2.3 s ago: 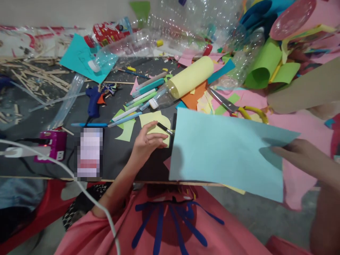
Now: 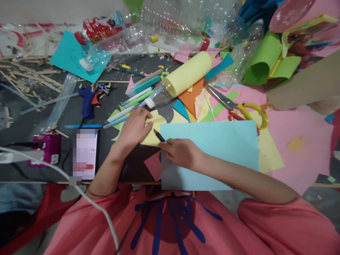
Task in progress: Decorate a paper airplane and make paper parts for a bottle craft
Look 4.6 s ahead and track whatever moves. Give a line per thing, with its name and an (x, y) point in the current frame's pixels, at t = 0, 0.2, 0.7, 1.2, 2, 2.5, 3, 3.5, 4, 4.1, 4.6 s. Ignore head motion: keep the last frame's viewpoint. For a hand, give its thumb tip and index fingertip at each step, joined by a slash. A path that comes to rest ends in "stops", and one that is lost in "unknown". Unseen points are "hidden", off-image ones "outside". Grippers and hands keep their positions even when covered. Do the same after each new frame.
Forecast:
light blue paper sheet: (210, 155) (210, 155) (206, 158) (201, 156) (201, 156) (201, 157) (201, 156) stops
black pen: (160, 137) (188, 122) (216, 108) (216, 108) (216, 108) (216, 108) (232, 110) (187, 132) (187, 133) (186, 132) (209, 124)
rounded yellow paper cutout: (152, 129) (152, 131) (139, 128) (168, 123) (163, 118) (161, 119) (161, 118) (160, 118) (161, 118) stops
left hand: (150, 122)/(151, 120) (147, 123)/(149, 119) (130, 113)/(129, 105) (158, 117)/(164, 116) (179, 148)/(177, 124) (177, 147)/(183, 132) (179, 147)/(179, 129) (180, 147)/(177, 128) stops
right hand: (167, 151)/(161, 149) (188, 129)/(183, 128) (176, 154)/(167, 139) (178, 137)/(171, 136) (178, 137)/(168, 129) (223, 101)/(219, 101) (224, 96)/(209, 92) (175, 131)/(172, 127) (173, 132)/(169, 124) (174, 132)/(170, 123) (186, 119)/(180, 118)

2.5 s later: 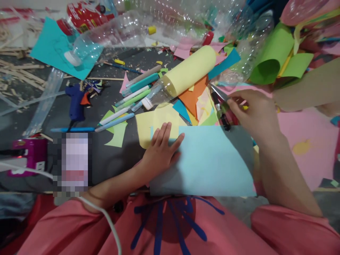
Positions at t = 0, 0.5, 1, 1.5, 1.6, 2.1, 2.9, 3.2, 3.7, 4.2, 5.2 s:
black pen: (220, 110) (239, 114) (187, 135) (187, 136) (187, 135) (212, 127) (217, 128) (216, 129) (214, 129) (214, 129) (219, 126)
left hand: (176, 150)/(184, 135) (179, 151)/(179, 131) (180, 151)/(176, 131) (181, 151)/(176, 131) (181, 151)/(176, 130) stops
right hand: (227, 102)/(222, 102) (231, 97)/(214, 93) (174, 134)/(171, 129) (172, 135)/(168, 126) (173, 135)/(169, 125) (188, 122)/(181, 120) (186, 125)/(188, 125) (186, 127)/(187, 129) (185, 127)/(186, 129) (185, 127)/(185, 129) (188, 120)/(188, 119)

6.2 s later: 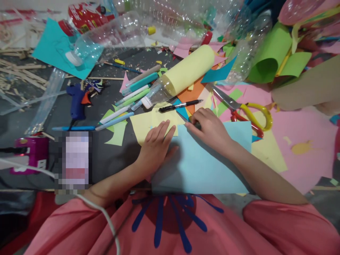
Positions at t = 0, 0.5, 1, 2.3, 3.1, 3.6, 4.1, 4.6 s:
light blue paper sheet: (202, 159) (213, 169) (216, 155) (209, 144) (202, 117) (211, 186) (196, 155) (194, 155)
rounded yellow paper cutout: (157, 120) (146, 123) stops
left hand: (175, 147)/(175, 127) (161, 127)/(167, 119) (179, 124)/(178, 118) (182, 144)/(171, 139) (176, 135)/(167, 137) (168, 118)/(169, 131) (176, 120)/(163, 126) (171, 120)/(161, 129)
right hand: (187, 123)/(194, 127) (211, 137)/(222, 140) unknown

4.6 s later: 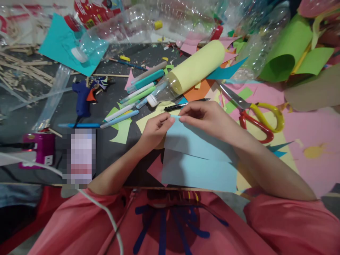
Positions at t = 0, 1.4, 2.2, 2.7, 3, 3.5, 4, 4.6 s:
light blue paper sheet: (201, 156) (199, 160) (200, 162) (199, 162) (198, 162) (192, 159) (193, 154) (192, 159)
left hand: (177, 119)/(166, 128) (178, 122)/(168, 133) (178, 124)/(167, 134) (176, 125)/(166, 134) (172, 122)/(162, 132) (171, 118)/(165, 124) (176, 117)/(171, 124) (175, 119)/(170, 128)
right hand: (179, 119)/(179, 122) (178, 120)/(181, 124) (177, 121)/(181, 124) (175, 122)/(180, 126) (179, 120)/(185, 125) (179, 121)/(186, 125) (178, 116)/(186, 122) (176, 121)/(185, 127)

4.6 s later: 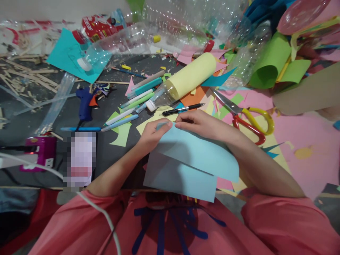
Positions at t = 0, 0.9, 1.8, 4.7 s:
light blue paper sheet: (189, 160) (183, 142) (179, 103) (179, 85)
left hand: (172, 123)/(168, 131) (157, 109)/(151, 119) (136, 99)/(129, 90) (150, 116)/(145, 113)
right hand: (173, 125)/(182, 130) (207, 106)/(216, 113) (219, 95)/(215, 92) (250, 128)/(239, 117)

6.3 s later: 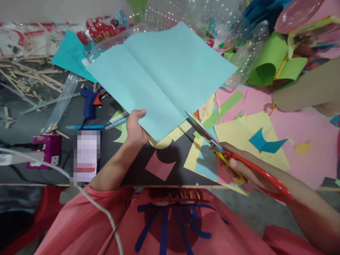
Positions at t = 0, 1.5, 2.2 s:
light blue paper sheet: (161, 78) (168, 79) (172, 75)
left hand: (143, 111)/(142, 102) (146, 113)/(146, 100) (148, 115)/(148, 105)

